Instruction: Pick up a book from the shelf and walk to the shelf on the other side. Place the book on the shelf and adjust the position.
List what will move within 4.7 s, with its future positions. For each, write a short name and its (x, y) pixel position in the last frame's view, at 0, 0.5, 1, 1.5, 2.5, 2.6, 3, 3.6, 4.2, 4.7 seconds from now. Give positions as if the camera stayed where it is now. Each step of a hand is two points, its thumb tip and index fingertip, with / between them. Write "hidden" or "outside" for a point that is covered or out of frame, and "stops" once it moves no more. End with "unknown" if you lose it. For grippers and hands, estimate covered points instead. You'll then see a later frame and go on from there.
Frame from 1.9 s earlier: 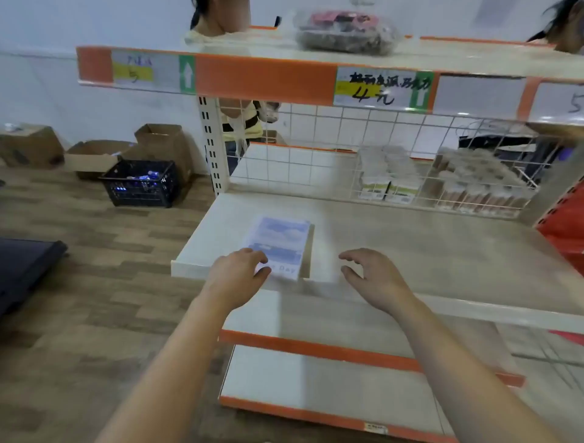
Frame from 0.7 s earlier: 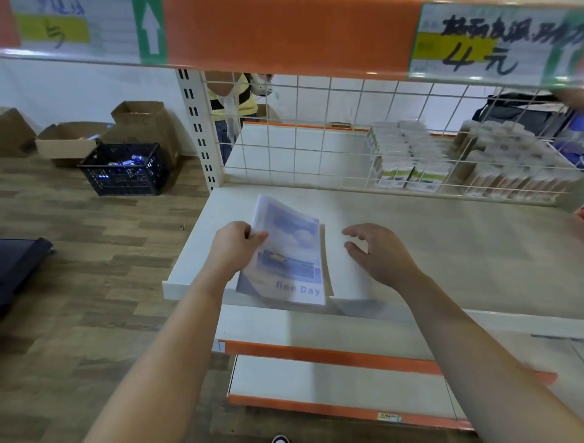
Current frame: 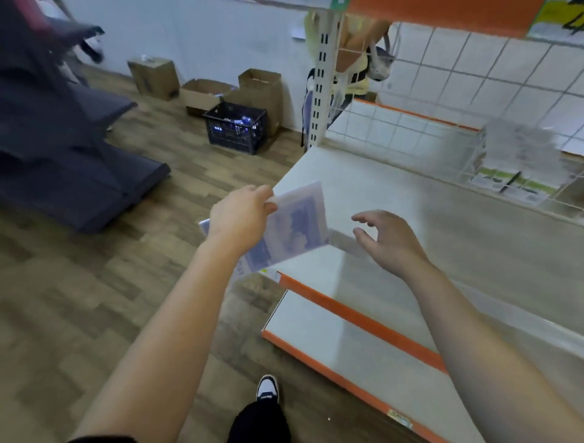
small blue "fine Day" notebook: (276, 230) (107, 291) outside outside outside outside outside outside outside outside
left hand: (273, 198)/(266, 202) (106, 263)/(102, 265) outside outside outside outside outside outside outside outside
right hand: (357, 228)/(352, 218) (207, 224)/(204, 220) (51, 228)/(52, 225) outside outside outside outside outside outside outside

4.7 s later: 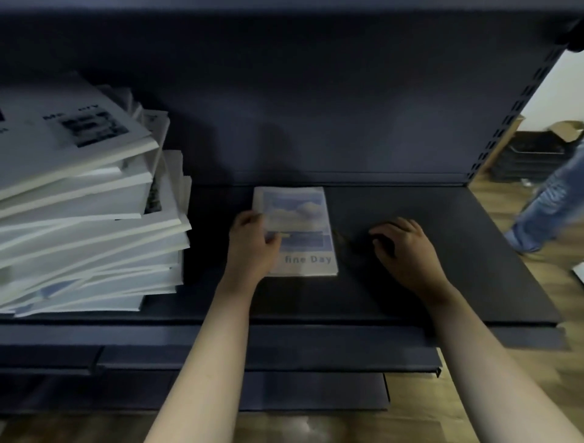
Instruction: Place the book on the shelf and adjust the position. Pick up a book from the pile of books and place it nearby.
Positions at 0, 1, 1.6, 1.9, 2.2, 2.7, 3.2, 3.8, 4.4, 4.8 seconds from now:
small blue "fine Day" notebook: (295, 230) (298, 222) (298, 217) stops
large white "Time & Memory" notebook: (46, 131) (46, 131) (46, 131) (46, 131) (46, 131) (46, 131) (46, 131) (46, 131) (17, 139) (10, 125)
left hand: (276, 237)/(267, 227) (299, 263)/(280, 221) (300, 254)/(269, 215) (299, 255)/(264, 227) (299, 254)/(264, 224) (273, 231)/(268, 228) (166, 249)/(178, 263) outside outside outside
right hand: (381, 243)/(374, 234) (380, 243)/(373, 234) (380, 243)/(372, 234) (380, 243)/(372, 234) (380, 243)/(373, 235) (386, 247)/(377, 239) (320, 277)/(311, 270) (273, 274)/(270, 269) (278, 276)/(271, 269) (279, 276)/(271, 270)

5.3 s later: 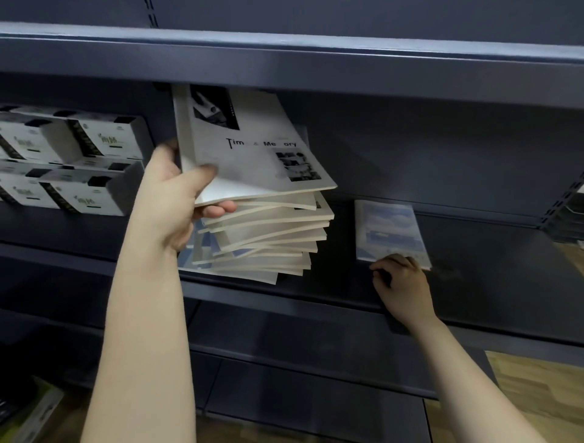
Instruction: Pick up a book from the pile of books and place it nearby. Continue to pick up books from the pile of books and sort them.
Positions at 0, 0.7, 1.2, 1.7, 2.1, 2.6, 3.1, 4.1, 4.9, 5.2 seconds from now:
large white "Time & Memory" notebook: (248, 146) (417, 194) (470, 239) (494, 263) (483, 264) (489, 265) (489, 260) stops
left hand: (212, 164)/(200, 143) (385, 234)/(373, 200) (453, 267)/(434, 244) (419, 274)/(411, 264) (417, 275)/(408, 268) (413, 277)/(406, 272) (414, 277)/(405, 270) (414, 268)/(410, 263) (273, 155)/(271, 148) (261, 153)/(225, 161)
right hand: (379, 277)/(372, 272) (488, 244)/(470, 254) (527, 285)/(532, 268) (557, 295)/(561, 281) (545, 296)/(561, 282) (512, 309)/(524, 289) (508, 306)/(518, 281) (504, 299)/(503, 295) (382, 280)/(378, 273) (375, 281)/(371, 273)

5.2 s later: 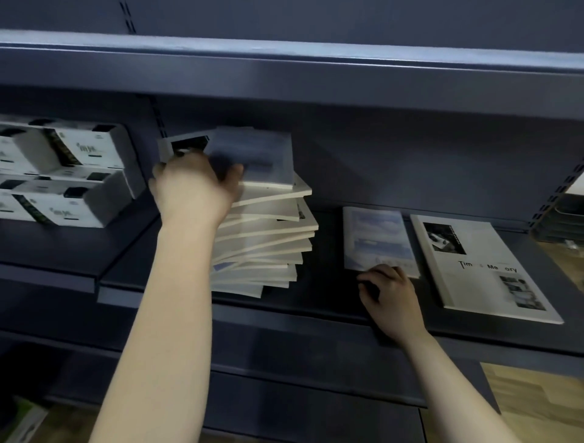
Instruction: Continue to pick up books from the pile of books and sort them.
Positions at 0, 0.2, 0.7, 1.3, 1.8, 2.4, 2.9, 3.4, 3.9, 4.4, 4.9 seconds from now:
small blue "Weather" lighthouse notebook: (248, 158) (247, 158) (259, 149) (400, 207) (398, 243) (389, 254) (381, 245) (379, 239) stops
left hand: (240, 163)/(203, 172) (246, 166)/(203, 171) (217, 140)/(218, 141) (361, 233)/(361, 225) (370, 263)/(362, 252) (340, 276)/(337, 266) (343, 277)/(338, 267) (341, 277)/(338, 271) (341, 278)/(337, 270) (340, 277)/(336, 268) (364, 251)/(360, 238)
right hand: (363, 291)/(359, 283) (364, 290)/(360, 282) (365, 288)/(359, 281) (425, 275)/(419, 264) (432, 278)/(430, 277) (406, 286)/(417, 268) (399, 278)/(409, 263) (395, 272)/(404, 262) (399, 272)/(401, 268) (399, 272)/(410, 266) (371, 288)/(370, 285)

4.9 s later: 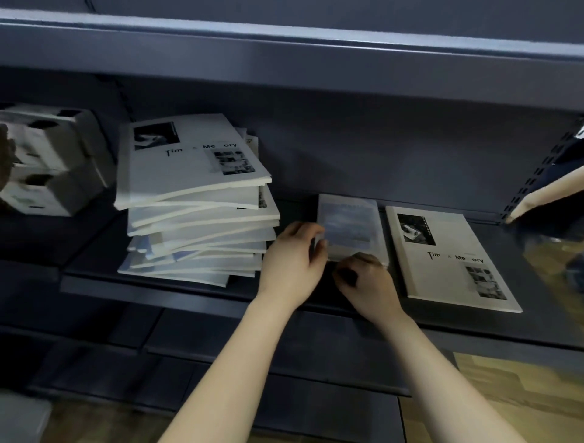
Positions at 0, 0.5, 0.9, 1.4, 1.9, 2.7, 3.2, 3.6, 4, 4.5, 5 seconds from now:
large white "Time & Memory" notebook: (187, 157) (187, 157) (185, 155) (185, 148) (239, 159) (422, 220) (450, 246) (446, 257) (446, 260) (452, 260) (451, 257)
left hand: (323, 240)/(322, 227) (194, 154)/(186, 145) (161, 165)/(130, 182) (158, 159)/(112, 165) (190, 171)/(175, 154) (395, 247)/(382, 233) (395, 277)/(385, 276) (390, 278)/(381, 274) (387, 278)/(378, 277) stops
right hand: (337, 277)/(336, 274) (331, 276)/(332, 273) (331, 276)/(332, 273) (332, 277)/(331, 275) (339, 270)/(335, 267) (464, 263)/(470, 253) (504, 277)/(505, 267) (499, 286)/(505, 283) (485, 289)/(487, 283) (461, 311)/(482, 274) (465, 307)/(485, 279)

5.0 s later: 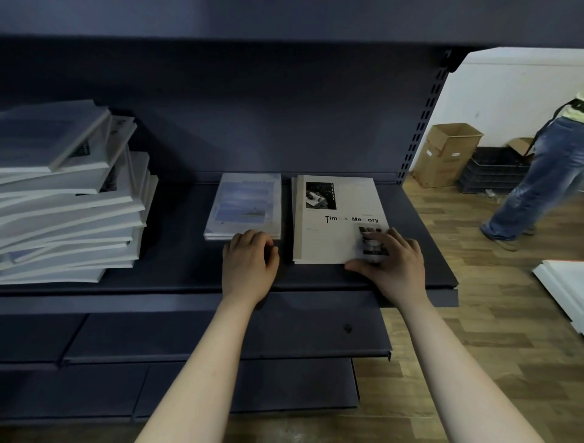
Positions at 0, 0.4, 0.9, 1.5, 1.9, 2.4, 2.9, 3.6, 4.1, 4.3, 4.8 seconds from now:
small blue "Moment" boat notebook: (35, 138) (35, 138) (35, 138) (35, 138) (35, 138) (35, 138) (57, 142) (134, 139) (247, 191) (260, 204) (255, 214)
left hand: (272, 249)/(268, 250) (271, 250)/(268, 249) (271, 251)/(269, 250) (270, 246)/(268, 247) (229, 221)/(230, 220) (51, 152)/(67, 151) outside (21, 132)/(31, 130) (184, 203)/(192, 201) (186, 229)/(194, 230) (190, 244)/(190, 238)
right hand: (345, 264)/(369, 236) (350, 262)/(368, 239) (351, 262)/(366, 242) (346, 264)/(359, 248) (309, 258)/(302, 253) (228, 263)/(224, 257) (200, 255)/(197, 252) (221, 223)/(219, 214) (261, 213)/(266, 207) (276, 216)/(279, 212) (247, 249)/(260, 218)

